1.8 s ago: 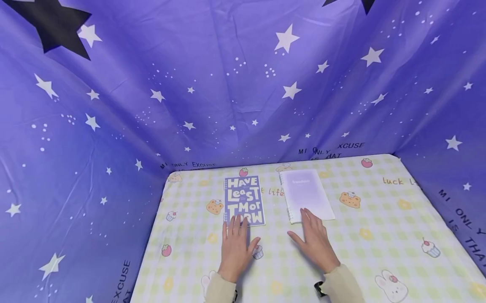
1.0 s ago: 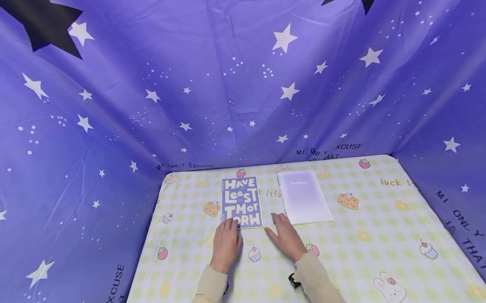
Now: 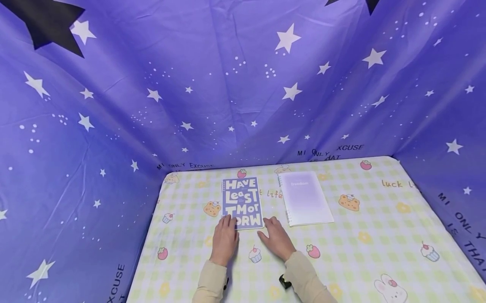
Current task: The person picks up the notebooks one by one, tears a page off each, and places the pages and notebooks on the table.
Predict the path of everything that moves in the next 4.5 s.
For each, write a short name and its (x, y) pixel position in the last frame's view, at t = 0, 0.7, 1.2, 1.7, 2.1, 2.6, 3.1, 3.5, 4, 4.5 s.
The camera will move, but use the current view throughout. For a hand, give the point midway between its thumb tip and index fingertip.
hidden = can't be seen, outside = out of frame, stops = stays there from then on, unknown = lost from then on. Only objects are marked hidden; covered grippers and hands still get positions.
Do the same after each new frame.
left hand: (243, 227) (242, 225) (241, 224) (241, 224) (241, 223) (241, 222) (240, 223) (240, 225) (237, 225) (233, 217)
right hand: (267, 227) (267, 227) (266, 226) (264, 222) (264, 218) (264, 216) (261, 216) (255, 215) (245, 211) (237, 213)

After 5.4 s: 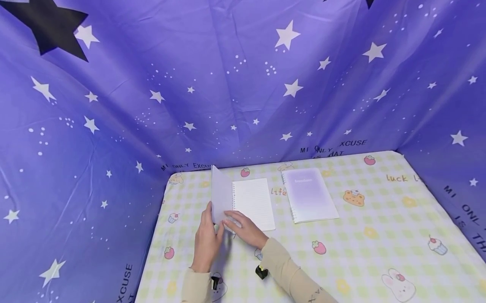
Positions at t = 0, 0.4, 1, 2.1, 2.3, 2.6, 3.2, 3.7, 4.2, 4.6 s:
left hand: (222, 213) (209, 213) (204, 221) (215, 219) (222, 215) (231, 215) (245, 223) (247, 227) stops
right hand: (230, 217) (231, 227) (236, 235) (235, 233) (238, 224) (248, 206) (259, 195) (264, 189) stops

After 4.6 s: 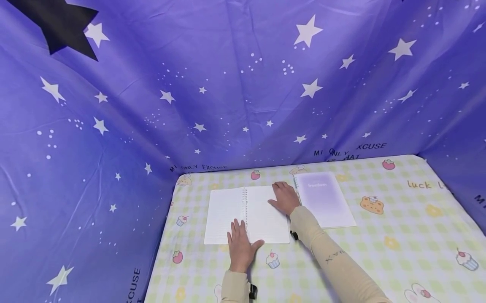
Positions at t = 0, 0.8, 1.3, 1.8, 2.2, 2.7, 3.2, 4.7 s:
right hand: (278, 193) (281, 191) (274, 199) (272, 207) (270, 215) (270, 217) (271, 221) (266, 230)

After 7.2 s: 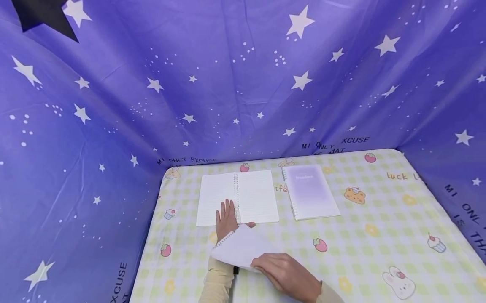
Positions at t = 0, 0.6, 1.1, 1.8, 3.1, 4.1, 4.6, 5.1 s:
white notebook page: (244, 249) (249, 247) (272, 258) (275, 260) (264, 269) (258, 274) stops
left hand: (248, 213) (242, 221) (252, 255) (253, 273) (247, 280) (227, 251) (218, 237) (212, 230)
right hand: (260, 269) (269, 250) (287, 229) (286, 226) (278, 230) (256, 223) (244, 222) (240, 220)

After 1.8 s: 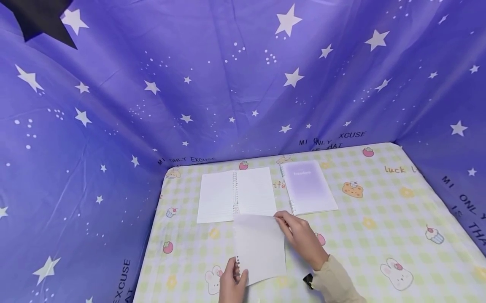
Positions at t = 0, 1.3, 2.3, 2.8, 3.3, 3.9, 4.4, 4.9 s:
white notebook page: (260, 247) (256, 259) (249, 263) stops
left hand: (252, 267) (246, 274) (227, 247) (218, 234) (212, 227) (212, 227) (209, 226) (204, 220)
right hand: (282, 221) (276, 226) (254, 219) (243, 218) (239, 217) stops

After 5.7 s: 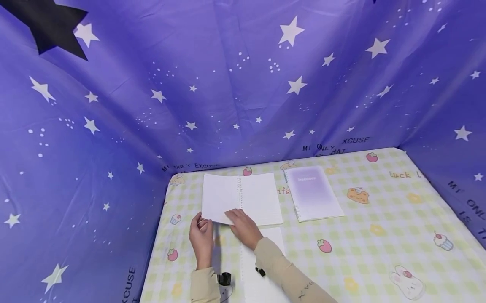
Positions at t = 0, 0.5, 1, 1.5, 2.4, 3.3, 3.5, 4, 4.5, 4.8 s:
purple spiral notebook with white lettering: (241, 199) (241, 198) (243, 198) (244, 197) (248, 196) (255, 194) (257, 195) (259, 198) stops
left hand: (211, 217) (216, 213) (222, 211) (229, 208) (247, 211) (260, 221) (261, 225) (264, 229) (276, 230) (283, 228)
right hand: (233, 220) (227, 216) (225, 212) (228, 208) (249, 203) (273, 203) (278, 205) (285, 211) (291, 214) (297, 210)

